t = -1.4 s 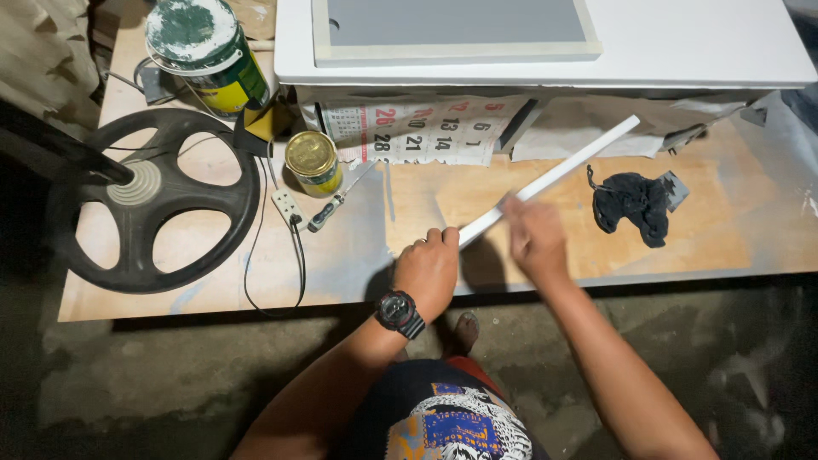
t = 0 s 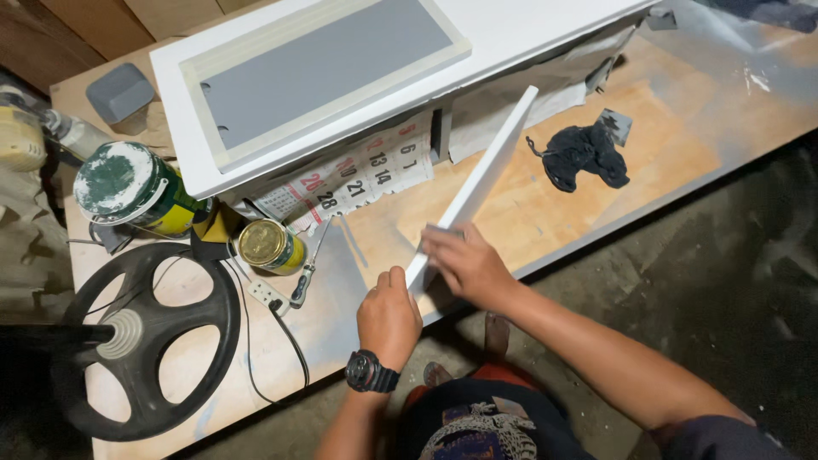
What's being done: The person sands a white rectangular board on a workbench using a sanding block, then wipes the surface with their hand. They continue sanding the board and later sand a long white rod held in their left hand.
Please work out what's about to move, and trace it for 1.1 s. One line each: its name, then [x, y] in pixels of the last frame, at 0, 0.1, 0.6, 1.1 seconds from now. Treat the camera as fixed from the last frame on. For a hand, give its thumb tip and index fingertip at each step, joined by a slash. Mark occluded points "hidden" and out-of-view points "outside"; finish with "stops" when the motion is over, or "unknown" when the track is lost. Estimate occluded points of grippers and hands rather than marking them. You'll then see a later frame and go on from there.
small gray sandpaper piece: [438, 235] [441, 224] [468, 176] [433, 229]
right hand: [426, 259]/[426, 259] [444, 240]/[443, 247] [474, 182]/[468, 177] [444, 247]/[435, 252]

